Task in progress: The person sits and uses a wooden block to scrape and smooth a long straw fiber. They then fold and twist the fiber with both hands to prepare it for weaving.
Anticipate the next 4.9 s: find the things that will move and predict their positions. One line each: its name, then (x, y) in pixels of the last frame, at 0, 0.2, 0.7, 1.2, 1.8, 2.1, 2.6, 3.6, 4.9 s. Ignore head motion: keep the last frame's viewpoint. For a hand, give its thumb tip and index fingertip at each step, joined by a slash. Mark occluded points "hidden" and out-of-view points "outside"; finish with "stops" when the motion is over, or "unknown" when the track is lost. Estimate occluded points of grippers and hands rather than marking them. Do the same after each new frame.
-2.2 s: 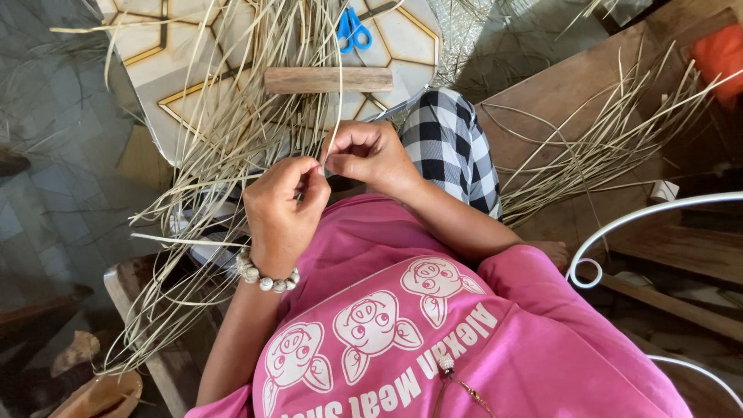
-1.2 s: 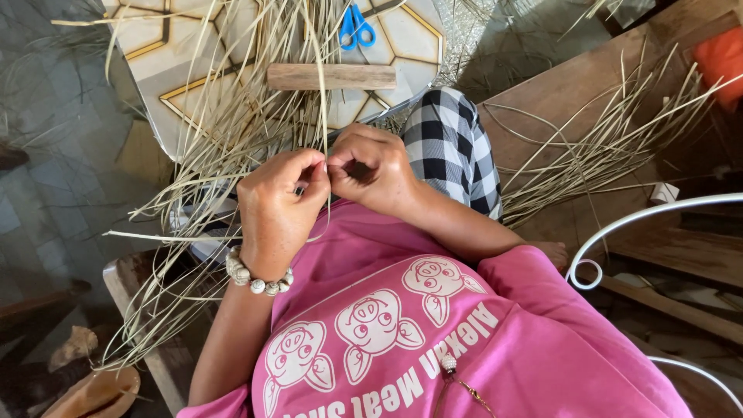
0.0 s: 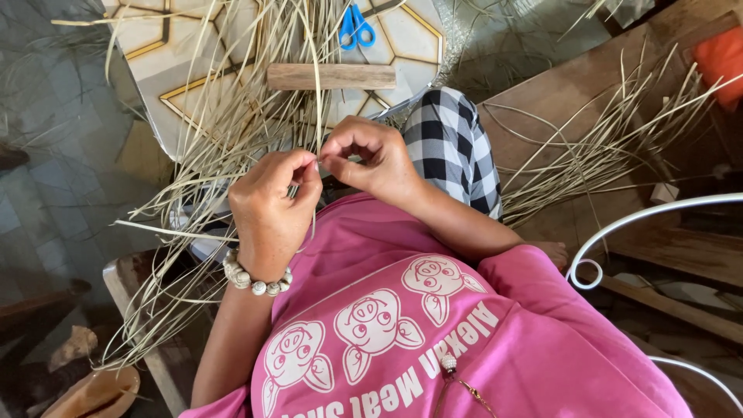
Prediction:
flat wooden block: (331, 77) (331, 77) (331, 77) (331, 77) (331, 77) (331, 77) (331, 77) (331, 77) (316, 78)
long straw fiber: (318, 153) (319, 154) (325, 155) (329, 161) (330, 165) (331, 165) (332, 168) (333, 169) (273, 151)
left hand: (309, 161)/(309, 158) (312, 163)/(312, 162) (311, 163)/(316, 165) (317, 167)/(319, 167) (322, 174)/(323, 169) (323, 175)/(322, 174) (319, 183)/(327, 176) (336, 186)/(336, 174) (270, 163)/(267, 175)
right hand: (324, 158)/(326, 158) (325, 158)/(327, 156) (323, 162)/(327, 160) (324, 162)/(331, 163) (328, 166)/(334, 163) (327, 169)/(333, 167) (326, 171)/(336, 169) (333, 164)/(339, 160) (321, 83)/(324, 77)

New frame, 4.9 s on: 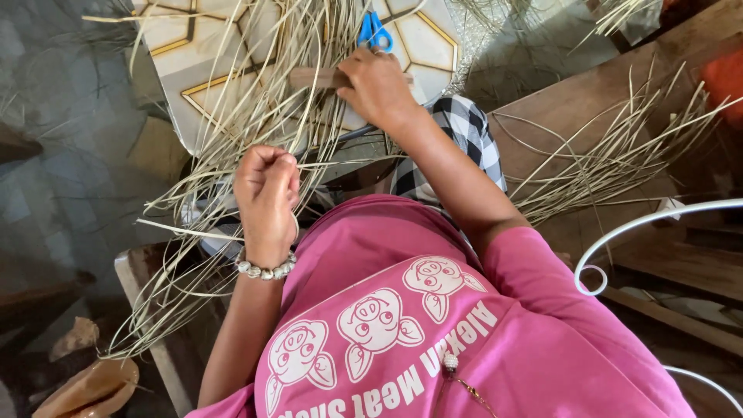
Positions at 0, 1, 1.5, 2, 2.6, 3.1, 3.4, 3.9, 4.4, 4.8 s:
flat wooden block: (337, 79) (302, 169) (281, 159) (277, 158) (345, 140) (280, 174) (265, 153) (286, 107) (315, 96) (355, 49)
long straw fiber: (295, 146) (291, 166) (284, 159) (277, 163) (310, 182) (282, 179) (272, 174) (304, 183) (306, 155) (298, 156)
left hand: (291, 158)/(288, 169) (301, 168)/(299, 181) (290, 170)/(292, 174) (290, 173)/(293, 191) (307, 189)/(311, 189) (292, 193)/(292, 207) (287, 188)/(287, 207) (298, 198)/(306, 207) (303, 165)/(301, 155) (283, 180)/(286, 183)
right hand: (340, 84)/(343, 78) (291, 173)/(318, 162) (279, 163)/(290, 149) (269, 165)/(295, 158) (318, 169)/(312, 147) (271, 187)/(300, 182) (261, 164)/(293, 166) (279, 123)/(309, 132) (301, 119)/(326, 139) (348, 62)/(359, 89)

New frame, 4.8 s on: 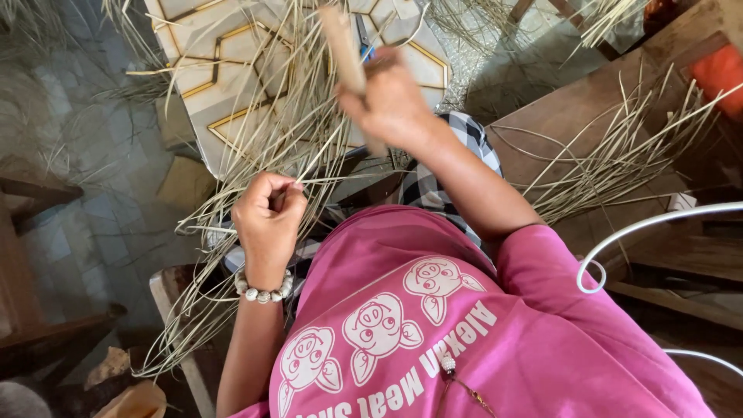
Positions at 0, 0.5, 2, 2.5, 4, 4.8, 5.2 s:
flat wooden block: (352, 72) (342, 148) (333, 191) (336, 173) (351, 107) stops
long straw fiber: (309, 166) (300, 167) (328, 158) (318, 176) (318, 154) (320, 168) (328, 167)
left hand: (296, 189)/(299, 190) (291, 177)/(296, 168) (311, 184)/(316, 204) (311, 183)/(321, 193) (310, 173)/(314, 165) (312, 174)/(314, 176) (323, 177)/(325, 183)
right hand: (347, 84)/(358, 105) (334, 178)/(322, 161) (342, 206)/(314, 168) (347, 186)/(320, 154) (317, 136)/(316, 140) (316, 173)/(312, 166) (325, 170)/(321, 164)

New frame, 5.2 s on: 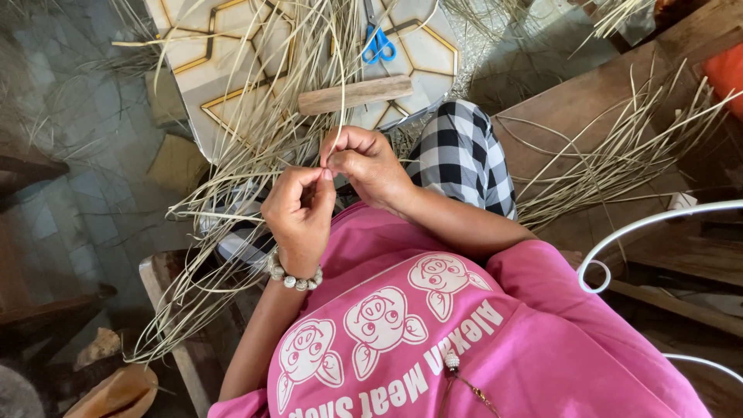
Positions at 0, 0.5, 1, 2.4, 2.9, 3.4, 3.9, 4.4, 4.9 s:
left hand: (323, 170)/(325, 176) (320, 171)/(322, 178) (317, 169)/(320, 176) (320, 171)/(322, 178) (316, 165)/(314, 153) (317, 160)/(320, 157) (319, 167)/(320, 160) (318, 167)/(320, 164) (315, 172)/(318, 171)
right hand: (325, 161)/(320, 155) (326, 152)/(324, 156) (323, 159)/(319, 151) (321, 154)/(319, 160) (323, 160)/(326, 155) (326, 157)/(331, 163) (328, 166)/(331, 164) (326, 169)/(329, 165) (325, 175)/(328, 172)

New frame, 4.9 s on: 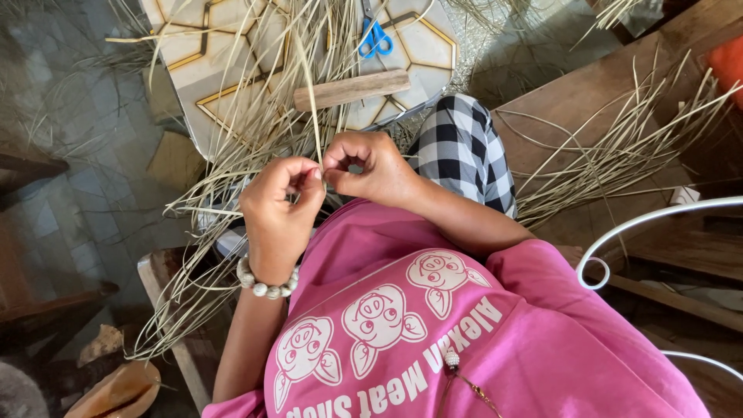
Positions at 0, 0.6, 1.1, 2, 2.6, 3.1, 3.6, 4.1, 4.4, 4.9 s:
long straw fiber: (320, 160) (325, 158) (325, 154) (336, 143) (354, 122) (366, 112) (304, 162) (301, 151) (285, 145) (263, 126)
left hand: (311, 169)/(314, 168) (324, 173)/(324, 173) (324, 167)/(324, 171) (338, 179)/(343, 178) (345, 190)/(351, 185) (331, 218)/(334, 217) (308, 172)/(308, 169) (303, 154)/(298, 152) (287, 144)/(281, 142) (261, 114)/(258, 112)
right hand: (321, 172)/(325, 169) (326, 160)/(325, 157) (325, 157)/(323, 156) (333, 150)/(330, 151) (352, 131)/(347, 130) (363, 121)/(359, 121) (326, 163)/(326, 133) (306, 192)/(323, 194) (301, 223)/(324, 218) (305, 251)/(332, 236)

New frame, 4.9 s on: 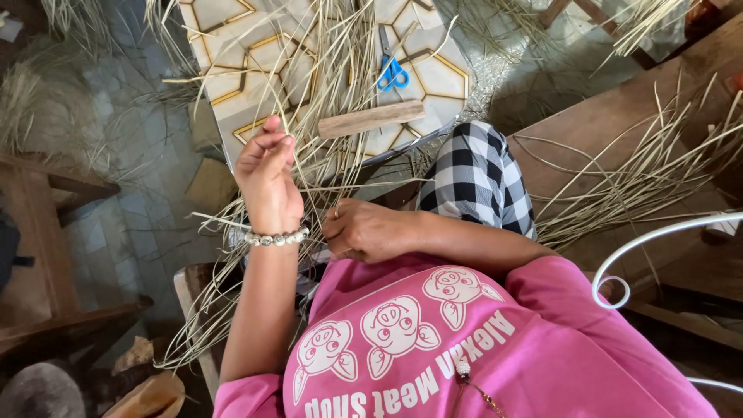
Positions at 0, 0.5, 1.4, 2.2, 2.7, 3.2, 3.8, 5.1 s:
long straw fiber: (290, 151) (286, 131) (341, 170) (336, 170) (310, 163) (339, 173) (330, 169) (277, 131)
left hand: (290, 141)/(287, 139) (286, 125)/(279, 122) (345, 167)/(342, 161) (341, 171)/(337, 169) (310, 159)/(306, 154) (348, 180)/(350, 170) (339, 177)/(339, 173) (282, 135)/(281, 128)
right hand: (324, 264)/(349, 251) (330, 272)/(349, 257) (343, 181)/(348, 189) (340, 210)/(351, 216) (328, 253)/(337, 252) (336, 193)/(343, 200) (334, 217)/(344, 222) (334, 251)/(343, 253)

